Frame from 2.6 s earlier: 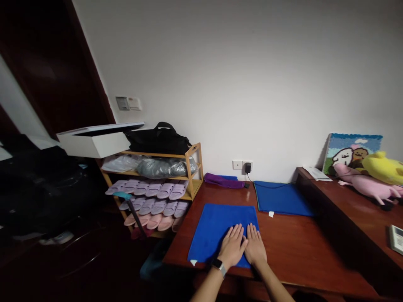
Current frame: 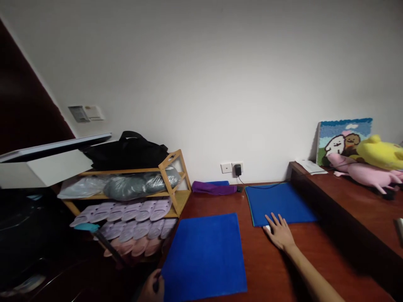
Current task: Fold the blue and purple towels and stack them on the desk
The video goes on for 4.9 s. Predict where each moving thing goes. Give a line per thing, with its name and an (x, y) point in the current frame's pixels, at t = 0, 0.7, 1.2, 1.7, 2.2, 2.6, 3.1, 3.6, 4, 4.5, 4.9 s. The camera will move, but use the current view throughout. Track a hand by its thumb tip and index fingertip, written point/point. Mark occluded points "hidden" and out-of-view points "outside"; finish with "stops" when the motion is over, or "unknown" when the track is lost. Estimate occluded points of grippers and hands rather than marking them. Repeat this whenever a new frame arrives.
blue towel: (205, 253) (205, 253) (201, 257) (197, 292) outside (273, 200) (284, 244) (283, 243) (284, 243) (285, 243) (284, 239)
stack of blue towels with green edging: (278, 204) (300, 284) outside outside outside outside outside hidden hidden hidden hidden
right hand: (265, 227)/(267, 215) (262, 298)/(270, 270) outside/(224, 298) (257, 289)/(250, 284) (342, 260)/(336, 258) (329, 186)/(320, 182) (348, 279)/(340, 276) (349, 287)/(340, 282) (313, 262)/(307, 248) (286, 253)/(284, 238) (268, 241)/(268, 227)

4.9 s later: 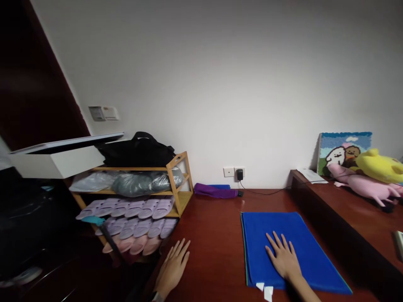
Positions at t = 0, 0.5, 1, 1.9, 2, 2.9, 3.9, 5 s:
blue towel: (283, 247) (280, 212) (278, 205) stops
purple towel: (215, 192) (215, 192) (215, 192) (207, 206) (207, 222) (222, 294) (221, 297) outside
left hand: (186, 254)/(189, 241) (184, 255)/(189, 242) (183, 256)/(188, 243) (184, 257)/(189, 243) (185, 257)/(189, 243) outside outside unknown
right hand: (267, 248)/(267, 233) (269, 214)/(270, 206) (270, 205)/(271, 200) (223, 222)/(223, 217) (223, 243)/(223, 233) outside outside (376, 254)/(381, 246)

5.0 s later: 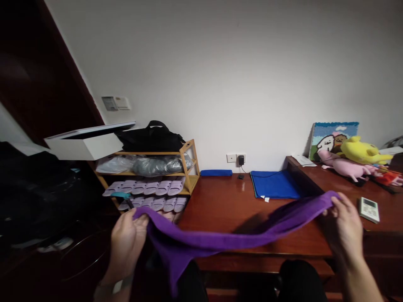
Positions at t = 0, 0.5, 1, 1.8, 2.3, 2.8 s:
purple towel: (233, 241) (262, 248) (254, 174) (240, 223) (243, 226) (246, 222)
right hand: (328, 195)/(334, 194) (360, 201)/(363, 192) (348, 162)/(346, 156) (319, 246)/(314, 243) (326, 256)/(323, 255) (285, 198)/(284, 198)

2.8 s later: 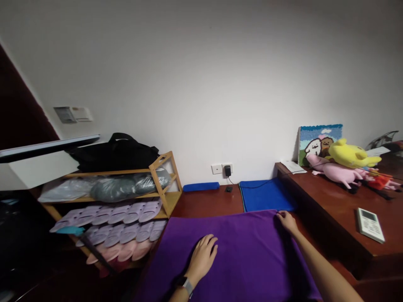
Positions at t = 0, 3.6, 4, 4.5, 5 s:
purple towel: (233, 254) (173, 269) (155, 269) (215, 297) outside
left hand: (214, 245)/(217, 239) outside (81, 282)/(79, 281) (141, 248)/(136, 244) outside
right hand: (278, 214)/(278, 214) (180, 215)/(182, 214) (214, 207)/(220, 193) (280, 233)/(285, 210) (331, 252)/(343, 229)

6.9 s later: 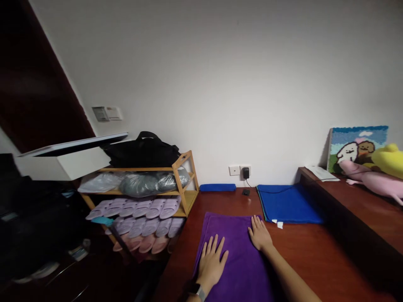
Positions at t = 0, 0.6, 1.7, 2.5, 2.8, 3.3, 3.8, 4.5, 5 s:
purple towel: (233, 256) (238, 248) (233, 251) (231, 253) (235, 256) (235, 265) (236, 267) (240, 270) (230, 241)
left hand: (226, 252)/(223, 239) (235, 227)/(234, 218) (216, 237)/(214, 226) (248, 247)/(247, 235) (223, 256)/(220, 240) (240, 270)/(237, 251) (211, 288)/(209, 264) (213, 289)/(215, 266) unknown
right hand: (249, 227)/(252, 217) (249, 227)/(254, 217) (249, 225)/(253, 215) (254, 246)/(259, 234) (255, 244)/(259, 233) (253, 271)/(259, 253) (253, 271)/(259, 253) (266, 282)/(262, 265) (278, 215)/(279, 207)

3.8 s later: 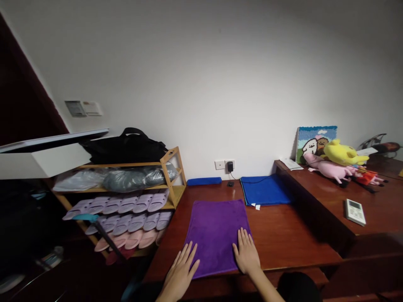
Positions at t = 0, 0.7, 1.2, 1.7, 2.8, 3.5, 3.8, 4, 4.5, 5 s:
blue towel: (264, 190) (264, 190) (264, 188) (267, 199) (279, 231) stops
purple towel: (218, 235) (220, 235) (213, 216) (213, 216) hidden (194, 228) (191, 234) (219, 245) (280, 234) (275, 186)
right hand: (234, 243)/(239, 230) (243, 248)/(241, 238) (256, 200)/(257, 194) (258, 213)/(260, 205) (246, 218)/(243, 217) (228, 198)/(229, 198) (240, 180)/(239, 179) (285, 182)/(279, 173) (312, 177)/(308, 178) (319, 186)/(314, 183)

